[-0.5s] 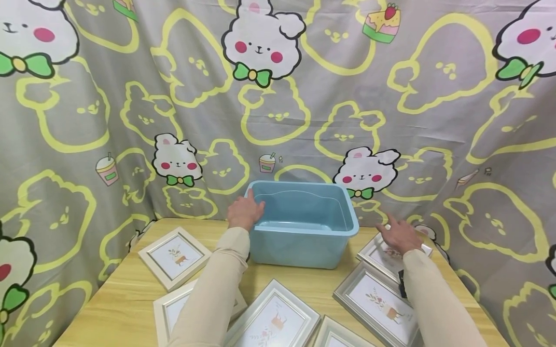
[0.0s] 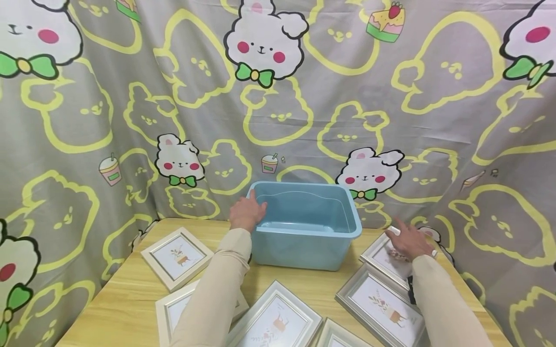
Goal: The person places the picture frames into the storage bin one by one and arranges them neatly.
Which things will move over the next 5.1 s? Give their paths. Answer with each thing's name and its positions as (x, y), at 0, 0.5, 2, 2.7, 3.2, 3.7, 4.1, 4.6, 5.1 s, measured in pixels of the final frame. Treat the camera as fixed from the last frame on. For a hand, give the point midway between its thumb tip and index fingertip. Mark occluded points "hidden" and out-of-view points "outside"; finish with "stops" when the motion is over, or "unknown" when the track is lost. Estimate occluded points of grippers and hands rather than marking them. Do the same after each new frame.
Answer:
right hand: (395, 225) (407, 233) (410, 240) (416, 245) (418, 245) (422, 246) (424, 246) (425, 242) (425, 239)

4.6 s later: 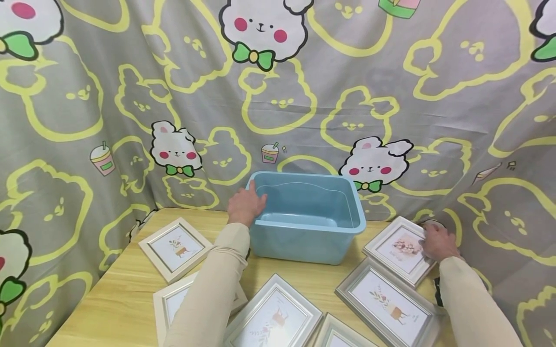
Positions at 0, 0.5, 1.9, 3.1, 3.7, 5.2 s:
right hand: (430, 237) (431, 233) (412, 221) (409, 218) (409, 219) (406, 224)

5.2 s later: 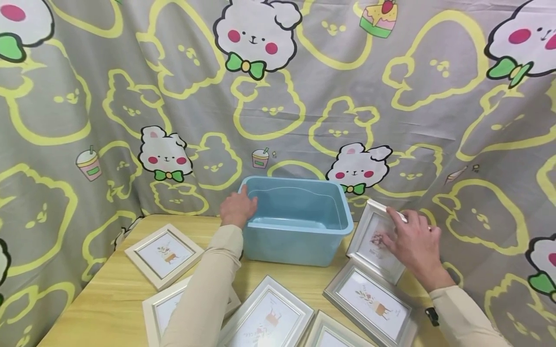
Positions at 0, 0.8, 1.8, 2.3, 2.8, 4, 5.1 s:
white picture frame with pink bouquet print: (381, 242) (382, 243) (381, 243) (384, 243) (385, 233) (390, 198) (375, 177)
right hand: (389, 223) (389, 222) (389, 221) (390, 220) (396, 209) (413, 174) (404, 153)

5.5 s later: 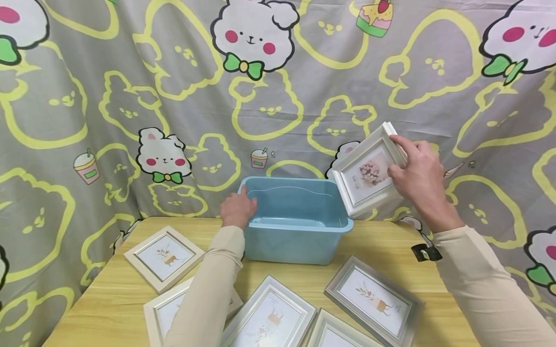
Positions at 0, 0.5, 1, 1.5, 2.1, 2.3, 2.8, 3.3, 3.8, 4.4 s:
white picture frame with pink bouquet print: (370, 172) (361, 172) (352, 180) (346, 185) (341, 192) (339, 196) (337, 199) (334, 203) (331, 206) (329, 207)
right hand: (397, 150) (387, 152) (375, 162) (369, 169) (358, 174) (355, 177) (352, 180) (347, 186) (341, 190) (337, 195)

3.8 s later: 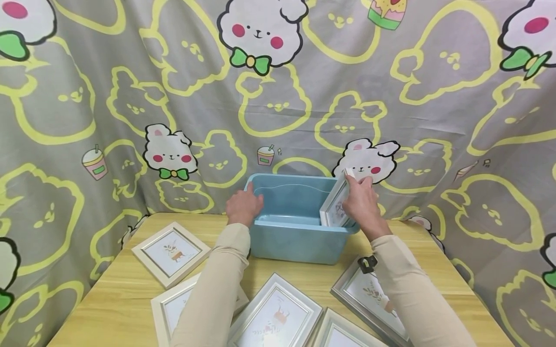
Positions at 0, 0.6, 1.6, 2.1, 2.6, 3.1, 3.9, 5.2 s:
right hand: (349, 189) (345, 193) (340, 196) (341, 195) (362, 207) (374, 217) (367, 249) (354, 268)

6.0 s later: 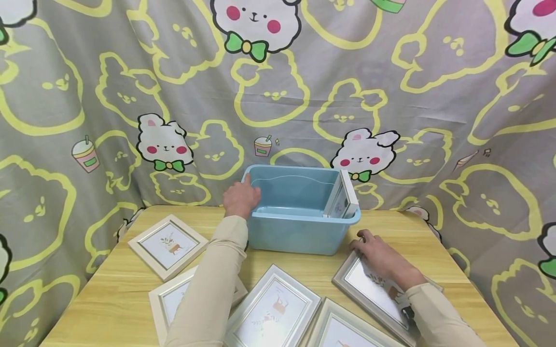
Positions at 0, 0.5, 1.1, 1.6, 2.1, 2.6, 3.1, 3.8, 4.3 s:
dark gray picture frame with plant print: (386, 288) (390, 287) (402, 285) (408, 281) (410, 278) (406, 276) (404, 275) (408, 273) (412, 276)
right hand: (356, 252) (352, 259) (367, 251) (377, 246) (391, 240) (398, 237) (404, 237) (423, 238) (430, 250)

